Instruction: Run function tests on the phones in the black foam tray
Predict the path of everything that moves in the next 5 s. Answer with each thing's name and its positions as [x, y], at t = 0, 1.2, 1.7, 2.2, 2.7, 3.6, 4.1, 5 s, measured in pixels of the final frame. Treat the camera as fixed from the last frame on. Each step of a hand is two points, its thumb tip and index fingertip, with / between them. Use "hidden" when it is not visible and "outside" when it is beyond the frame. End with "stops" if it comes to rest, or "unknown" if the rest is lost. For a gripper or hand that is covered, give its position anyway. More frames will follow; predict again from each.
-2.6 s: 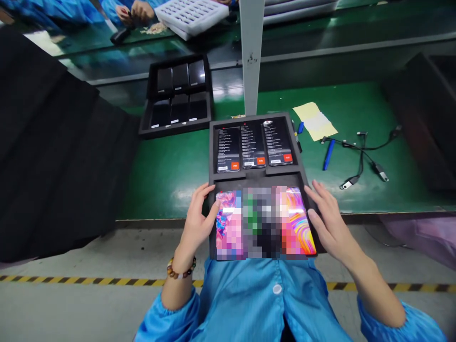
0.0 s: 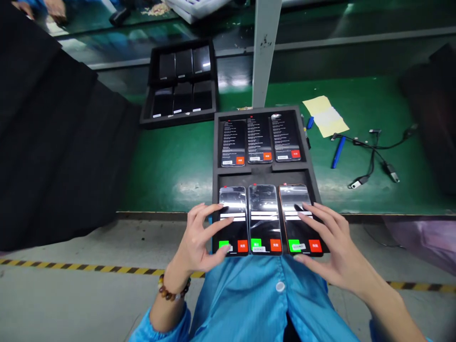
smartphone with white label: [264, 219] [265, 222] [266, 209] stops
left hand: [226, 241]/[232, 220] [228, 250]/[234, 253] [242, 194]/[242, 182] [226, 226]/[225, 198] [215, 226]/[213, 201] [249, 195]/[252, 180] [240, 254]/[241, 212] [277, 167]/[256, 182]
right hand: [298, 251]/[301, 216] [277, 251]/[262, 242] [278, 263]/[263, 268] [313, 261]/[301, 251] [285, 231]/[272, 215] [289, 200]/[287, 176] [303, 259]/[306, 215] [343, 228]/[330, 205]

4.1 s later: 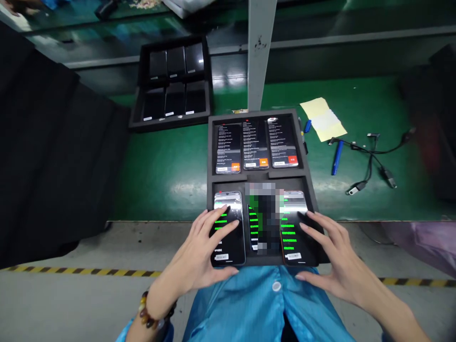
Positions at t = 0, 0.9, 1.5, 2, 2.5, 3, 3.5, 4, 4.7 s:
smartphone with white label: [264, 222] [262, 222] [264, 232] stops
left hand: [235, 266]/[236, 223] [273, 177]/[252, 191] [253, 200]/[252, 193] [226, 216]/[221, 191] [239, 228]/[257, 222] [227, 223]/[243, 213] [218, 228]/[229, 220] [202, 240]/[217, 234] [206, 234]/[221, 227]
right hand: [300, 270]/[303, 226] [340, 241]/[327, 216] [313, 240]/[301, 216] [283, 229]/[268, 213] [325, 241]/[308, 226] [326, 244]/[309, 228] [318, 273]/[296, 259] [304, 266]/[282, 254] [316, 246]/[301, 233]

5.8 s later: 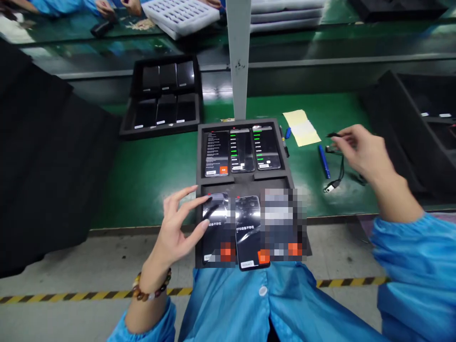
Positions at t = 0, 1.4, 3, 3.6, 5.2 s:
short black USB adapter cable: [349, 154] [300, 265] stops
short black USB adapter cable: [356, 154] [356, 154] [355, 251] [266, 280] [268, 275]
short black USB adapter cable: [341, 173] [341, 173] [341, 173] [341, 173] [360, 222]
left hand: [205, 217]/[207, 200] [291, 196]/[282, 194] [256, 206]/[254, 198] [257, 204]/[254, 201] [217, 201]/[221, 195]
right hand: [334, 140]/[335, 136] [293, 271]/[292, 271] [367, 266]/[352, 250] [264, 291]/[260, 282] [362, 257]/[358, 256]

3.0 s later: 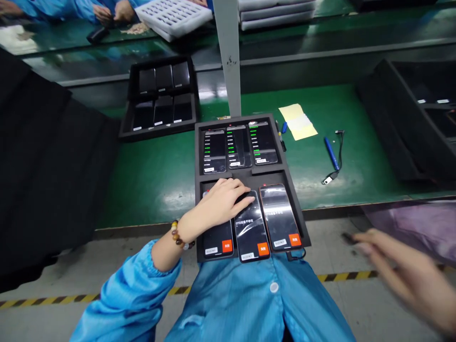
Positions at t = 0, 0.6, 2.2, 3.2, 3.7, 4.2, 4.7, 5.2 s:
blue pen: [331, 154] [331, 154] [331, 154] [331, 154] [331, 154] [331, 154] [365, 156] [339, 257]
short black USB adapter cable: [353, 238] [264, 272] [267, 266] stops
short black USB adapter cable: [339, 161] [339, 161] [356, 211] [228, 266] stops
left hand: [254, 199]/[252, 193] [255, 197]/[252, 195] [216, 196]/[219, 191] [218, 195]/[221, 194] [218, 195]/[221, 193] [210, 192]/[222, 189] stops
right hand: [364, 252]/[348, 237] [264, 281]/[260, 273] [359, 244]/[355, 243] [224, 269]/[233, 270] [224, 266]/[232, 270] [258, 205]/[264, 207] [344, 165]/[335, 165] [302, 236]/[318, 250]

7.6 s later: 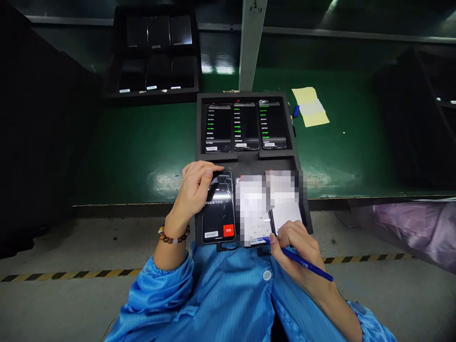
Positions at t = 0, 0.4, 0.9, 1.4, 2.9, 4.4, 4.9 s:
blue pen: [298, 259] [269, 255] [247, 255] [250, 255] [300, 137] stops
left hand: [209, 169]/[223, 171] [209, 170]/[223, 172] [208, 171]/[223, 172] [208, 170]/[223, 172] [216, 215]/[216, 190] unknown
right hand: [274, 237]/[286, 255] [246, 242]/[254, 248] [230, 241]/[239, 251] [232, 241]/[242, 250] [304, 247]/[286, 232] [310, 201]/[306, 184] [325, 228]/[321, 218]

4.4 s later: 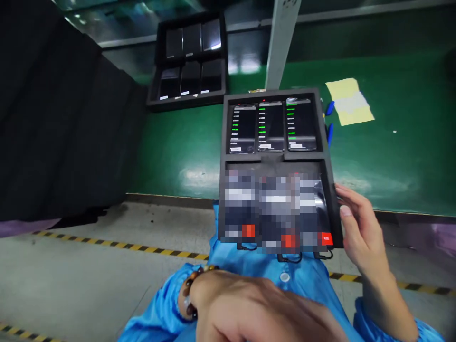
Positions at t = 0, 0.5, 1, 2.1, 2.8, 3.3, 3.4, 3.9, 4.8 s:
short black USB adapter cable: [324, 256] [324, 256] [324, 256] [324, 256] [321, 257] [309, 273] [305, 271] [337, 276] [434, 290]
short black USB adapter cable: [289, 259] [289, 259] [289, 259] [289, 259] [289, 259] [289, 259] [289, 259] [281, 260] [433, 289]
short black USB adapter cable: [247, 248] [247, 248] [247, 248] [247, 248] [245, 247] [245, 247] [246, 247] [244, 253] [413, 276]
right hand: [340, 211]/[336, 191] [358, 242]/[354, 231] [350, 186]/[342, 171] [331, 167]/[327, 160] [310, 257]/[313, 256] [296, 262]/[300, 262] [283, 266]/[292, 259] [276, 252]/[280, 262] outside/[413, 285]

